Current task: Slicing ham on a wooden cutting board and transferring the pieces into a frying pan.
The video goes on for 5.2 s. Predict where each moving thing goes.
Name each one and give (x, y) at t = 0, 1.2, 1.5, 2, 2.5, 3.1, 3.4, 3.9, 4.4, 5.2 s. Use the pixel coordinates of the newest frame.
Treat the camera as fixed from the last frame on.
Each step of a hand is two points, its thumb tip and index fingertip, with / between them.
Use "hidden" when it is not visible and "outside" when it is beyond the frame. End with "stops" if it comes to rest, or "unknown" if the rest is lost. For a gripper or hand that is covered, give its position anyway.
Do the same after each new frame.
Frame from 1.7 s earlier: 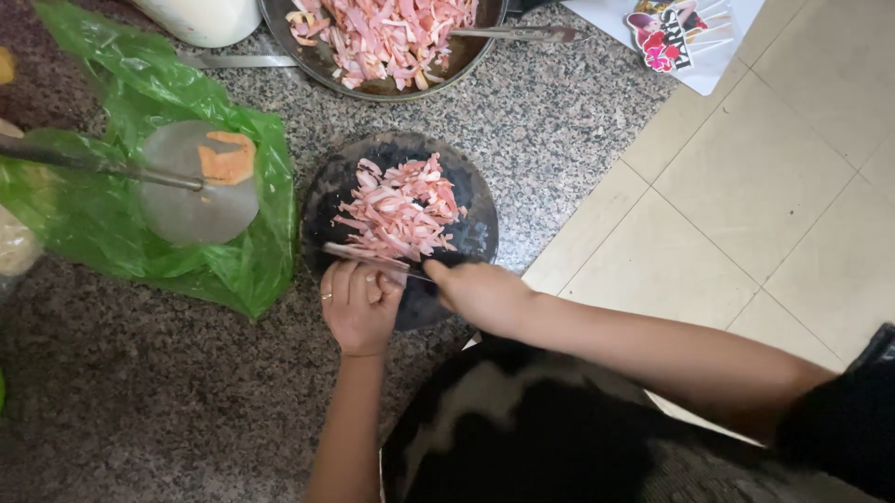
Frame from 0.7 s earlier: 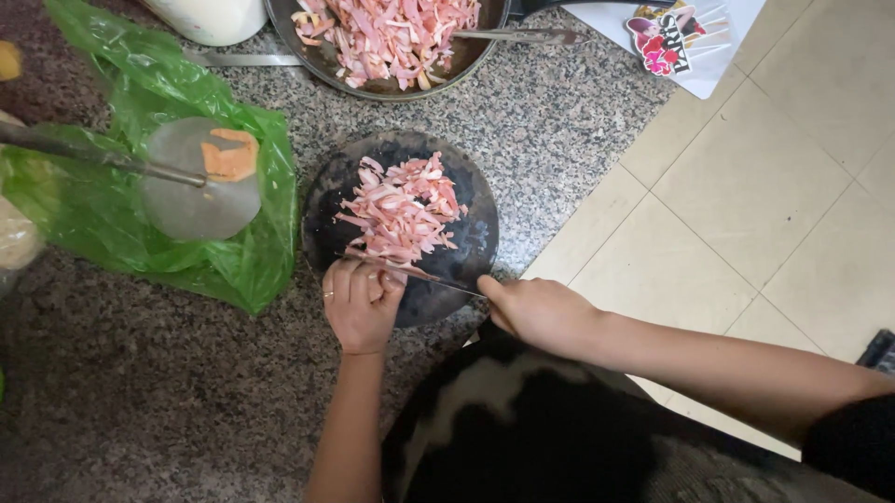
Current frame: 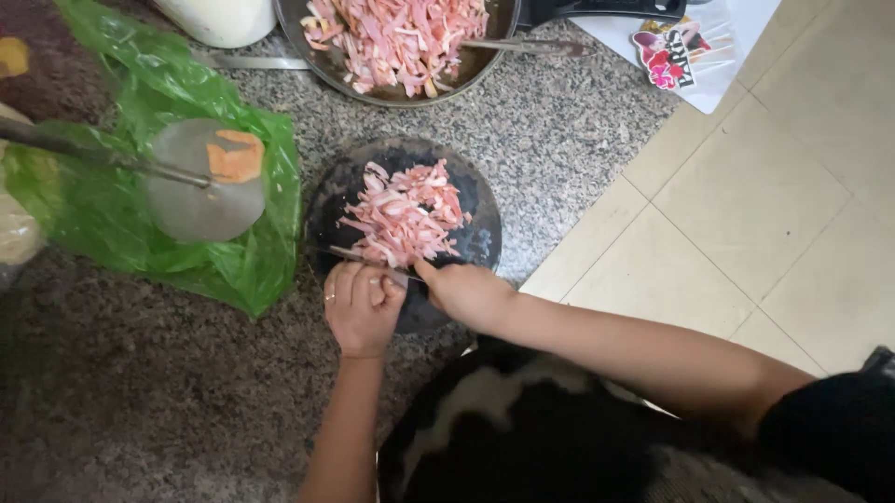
kitchen knife: (385, 265) (385, 267) (403, 271) (428, 268) (402, 270) (386, 263) (425, 271) (429, 277) (403, 272) (413, 267)
right hand: (437, 290)/(425, 267) (441, 300)/(434, 282) (461, 303)/(452, 284) (488, 300)/(485, 287) (464, 301)/(456, 282) (437, 289)/(431, 271) (479, 302)/(477, 290) (487, 310)/(488, 299) (464, 305)/(458, 285) (471, 297)/(471, 288)

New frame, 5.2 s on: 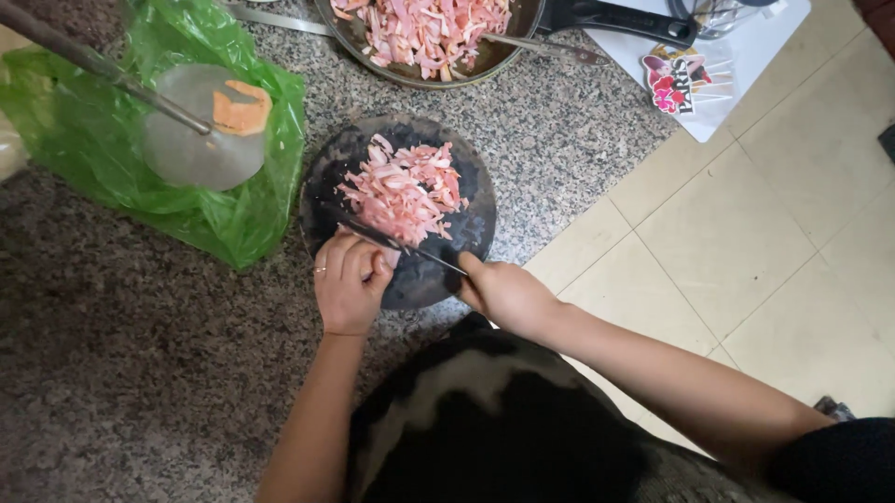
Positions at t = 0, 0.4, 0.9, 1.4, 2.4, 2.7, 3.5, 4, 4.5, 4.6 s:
kitchen knife: (413, 250) (420, 261) (412, 258) (427, 258) (459, 242) (459, 252) (510, 189) (475, 214) (474, 207) (469, 218)
pile of sliced ham strips: (401, 190) (401, 190) (401, 190) (401, 190) (401, 190) (401, 190) (408, 183) (410, 187) (418, 188) (419, 191)
slab of ham slices: (373, 247) (374, 251) (374, 254) (373, 245) (364, 263) stops
left hand: (380, 254)/(377, 245) (382, 254)/(379, 247) (385, 256)/(381, 249) (389, 255)/(378, 246) (412, 227)/(432, 207) (410, 206)/(429, 189) (425, 240)/(346, 166) (410, 238)/(343, 158) (431, 238)/(361, 150) (440, 237)/(368, 146)
right hand: (466, 287)/(467, 279) (478, 299)/(471, 280) (464, 297)/(459, 274) (477, 292)/(477, 282) (491, 283)/(494, 245) (490, 289)/(494, 256) (537, 239)/(531, 219) (496, 258)/(490, 241) (505, 235)/(490, 227) (495, 241)/(484, 233)

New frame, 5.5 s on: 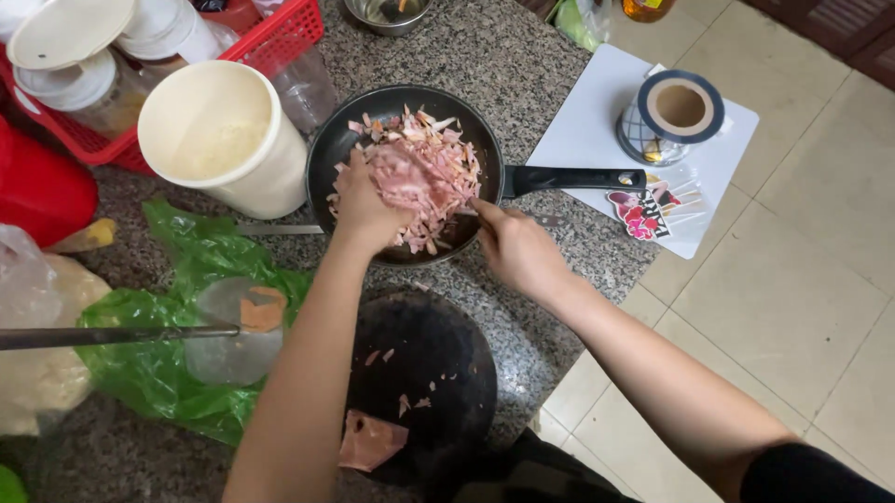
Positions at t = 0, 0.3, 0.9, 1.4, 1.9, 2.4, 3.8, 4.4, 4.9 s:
kitchen knife: (450, 193) (455, 182) (476, 214) (471, 222) (425, 194) (422, 179) (429, 427) (429, 387) (430, 373)
slab of ham slices: (369, 440) (369, 440) (369, 440) (369, 440) (369, 440) (369, 440) (369, 440) (362, 395) (360, 371)
left hand: (414, 218)/(354, 153) (391, 217)/(379, 186) (408, 269)/(413, 272) (403, 275)/(402, 290) (400, 278)/(399, 291) (405, 281)/(400, 293) (395, 465)/(329, 441) (374, 419)/(360, 362) (389, 372)/(329, 365)
right hand: (481, 233)/(472, 206) (490, 256)/(484, 223) (510, 289)/(505, 255) (497, 295)/(499, 262) (433, 265)/(452, 249) (425, 249)/(445, 235) (487, 448)/(473, 432) (471, 415)/(461, 396) (470, 425)/(452, 389)

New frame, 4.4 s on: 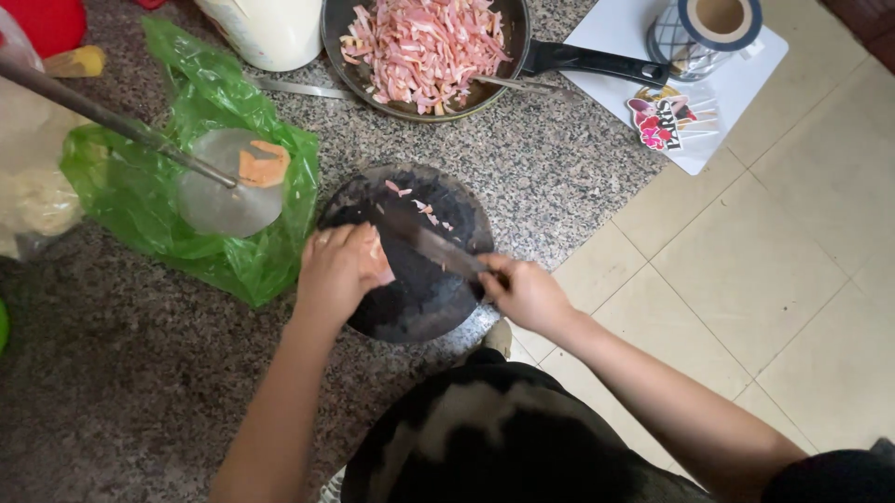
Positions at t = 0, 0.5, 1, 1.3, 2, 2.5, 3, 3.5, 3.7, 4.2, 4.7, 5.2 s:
kitchen knife: (442, 251) (447, 236) (421, 241) (429, 248) (424, 255) (400, 235) (414, 247) (392, 232) (416, 253) (390, 236) (407, 243) (393, 240)
slab of ham slices: (366, 261) (366, 239) (379, 229) stops
left hand: (374, 288)/(369, 229) (396, 246)/(335, 230) (397, 241)/(376, 217) (398, 236)/(387, 227) (391, 238)/(391, 233) (389, 239)/(374, 218) (380, 236)/(367, 213) (375, 233)/(367, 226) (378, 235)/(367, 227) (373, 231)/(370, 226) (379, 235)/(366, 224) (383, 242)/(367, 225)
right hand: (480, 282)/(471, 267) (479, 289)/(467, 255) (457, 284)/(448, 256) (474, 304)/(466, 276) (466, 308)/(456, 280) (436, 285)/(429, 258) (452, 293)/(441, 267) (421, 270)/(410, 246) (456, 303)/(446, 278) (425, 282)/(415, 255) (448, 288)/(435, 262) (428, 282)/(416, 258)

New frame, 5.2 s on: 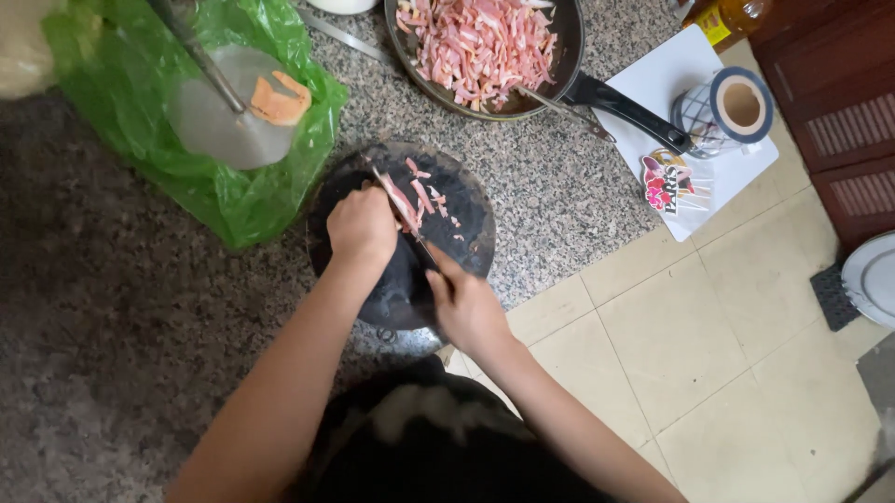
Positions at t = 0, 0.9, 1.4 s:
kitchen knife: (410, 226) (430, 237) (407, 215)
left hand: (386, 225)/(372, 202) (388, 209)/(374, 195) (393, 208)/(378, 198)
right hand: (433, 280)/(425, 251) (458, 299)/(448, 275) (425, 261)/(418, 242)

